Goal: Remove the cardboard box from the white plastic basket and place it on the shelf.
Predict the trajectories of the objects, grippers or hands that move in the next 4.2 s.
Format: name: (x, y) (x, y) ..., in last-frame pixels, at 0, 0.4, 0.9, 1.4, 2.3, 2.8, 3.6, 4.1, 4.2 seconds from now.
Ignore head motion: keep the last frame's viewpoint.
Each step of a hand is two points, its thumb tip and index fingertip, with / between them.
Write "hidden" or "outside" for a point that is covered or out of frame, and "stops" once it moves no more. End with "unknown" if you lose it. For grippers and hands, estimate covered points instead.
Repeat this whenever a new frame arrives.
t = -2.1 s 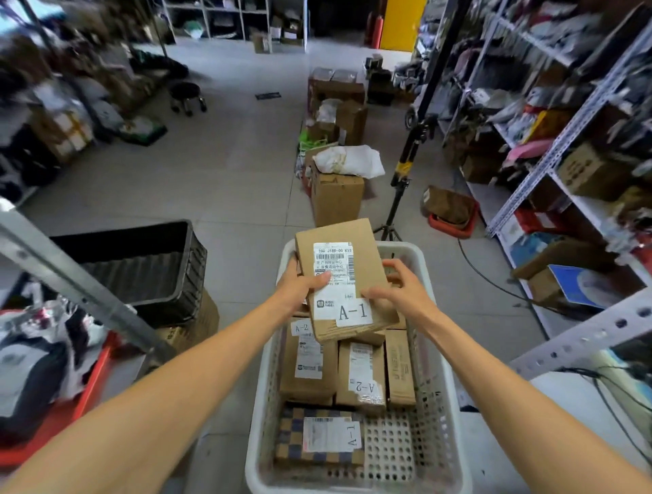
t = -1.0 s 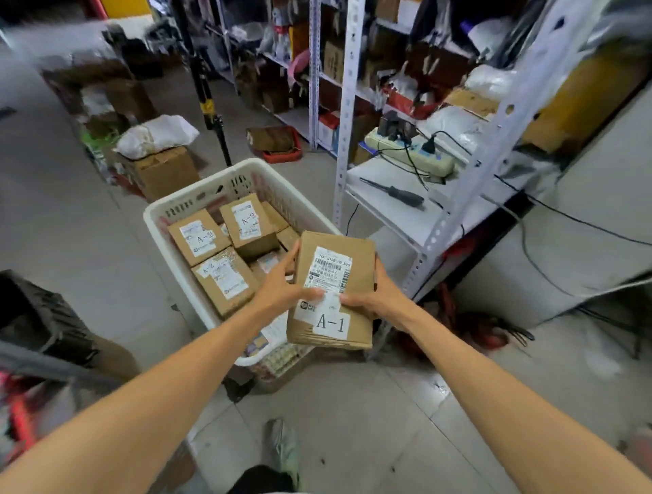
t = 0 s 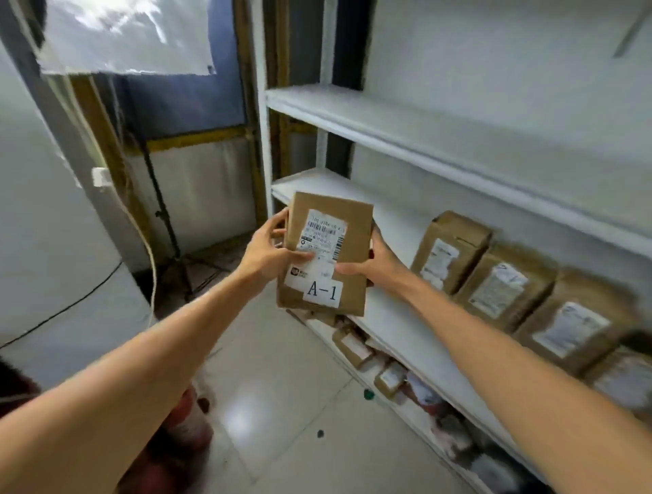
brown cardboard box labeled A-1: (326, 254) (517, 187) (632, 126) outside hidden hidden hidden hidden hidden
left hand: (312, 259)/(292, 211) (485, 191)/(479, 145) (614, 136)/(599, 78) (637, 151)/(622, 98) (247, 226)/(242, 208) (67, 477)/(34, 472) unknown
right hand: (335, 270)/(359, 221) (518, 205)/(605, 143) (634, 150)/outside outside (289, 221)/(286, 204) (103, 417)/(79, 401) outside unknown

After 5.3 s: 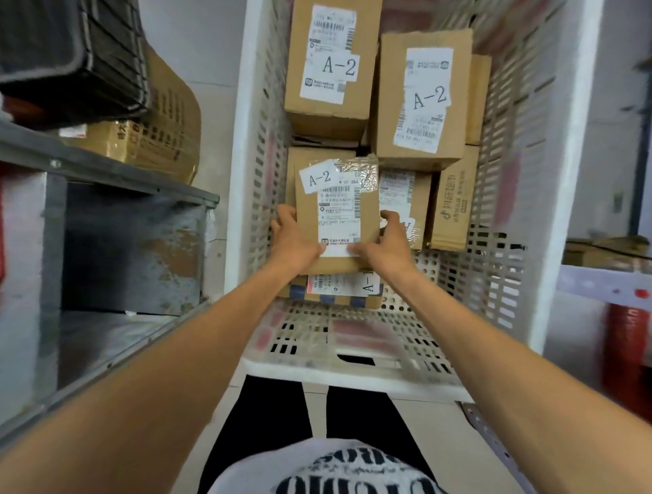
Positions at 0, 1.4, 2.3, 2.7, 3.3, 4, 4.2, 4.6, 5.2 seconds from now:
taped cardboard box with A-2 corner label: (337, 214) (518, 321) outside hidden hidden outside outside outside outside
left hand: (322, 247)/(300, 217) (412, 396)/(483, 91) outside unknown
right hand: (343, 248)/(375, 217) (443, 412)/outside outside unknown

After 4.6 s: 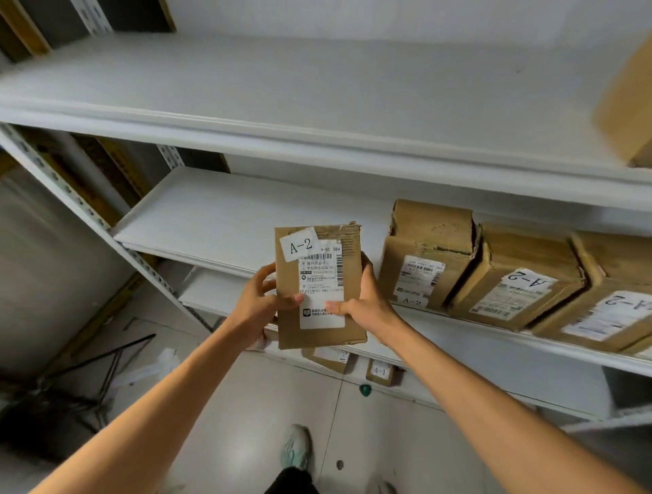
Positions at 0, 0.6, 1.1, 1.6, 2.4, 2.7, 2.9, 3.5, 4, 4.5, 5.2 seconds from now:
taped cardboard box with A-2 corner label: (320, 285) (328, 233) (339, 232) (347, 256) stops
left hand: (303, 298)/(287, 265) (313, 252)/(305, 222) (321, 259)/(315, 229) (258, 288)/(254, 266) unknown
right hand: (318, 310)/(355, 258) (328, 242)/(379, 216) (340, 261)/(363, 211) (274, 279)/(265, 248) unknown

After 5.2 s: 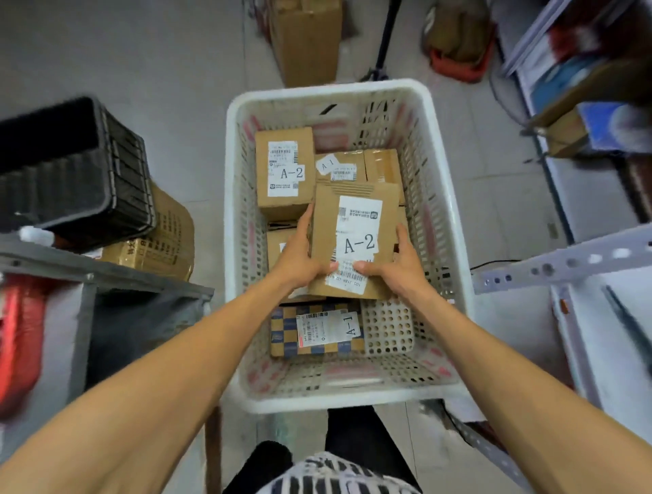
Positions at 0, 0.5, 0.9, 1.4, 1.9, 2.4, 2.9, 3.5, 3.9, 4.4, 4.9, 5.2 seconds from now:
cardboard box with central A-2 label: (354, 239) (375, 266) (425, 400) outside hidden hidden hidden hidden hidden hidden hidden hidden
left hand: (341, 270)/(312, 207) (333, 344)/(298, 202) outside/(336, 357) outside unknown
right hand: (355, 270)/(392, 220) (354, 352)/(463, 250) outside/(579, 433) outside unknown

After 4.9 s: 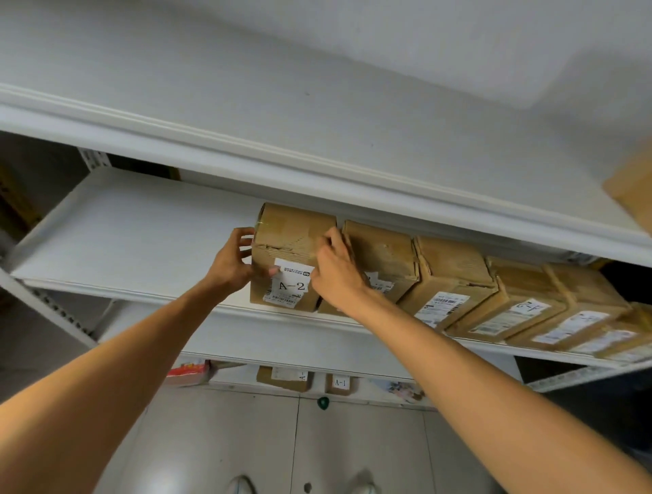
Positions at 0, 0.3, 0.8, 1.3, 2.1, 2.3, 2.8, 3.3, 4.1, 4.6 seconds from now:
left hand: (280, 268)/(258, 233) (258, 279)/(236, 245) outside unknown
right hand: (321, 271)/(316, 247) (290, 268)/(279, 242) (191, 443)/(158, 417) unknown

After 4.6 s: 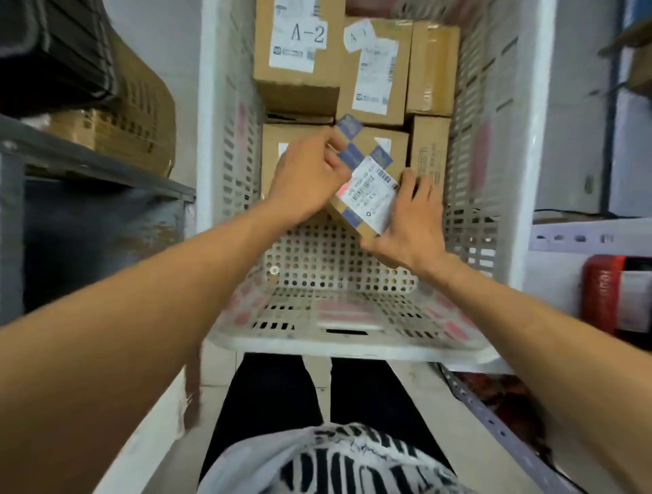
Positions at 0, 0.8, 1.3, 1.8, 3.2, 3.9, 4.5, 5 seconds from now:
blue checkered cardboard box labeled A-1: (367, 189) (359, 167) outside hidden hidden hidden hidden hidden
left hand: (343, 166)/(343, 154) (354, 200)/(331, 162) (368, 135)/outside unknown
right hand: (357, 239)/(403, 179) (392, 189)/(402, 167) (555, 87)/(622, 21) unknown

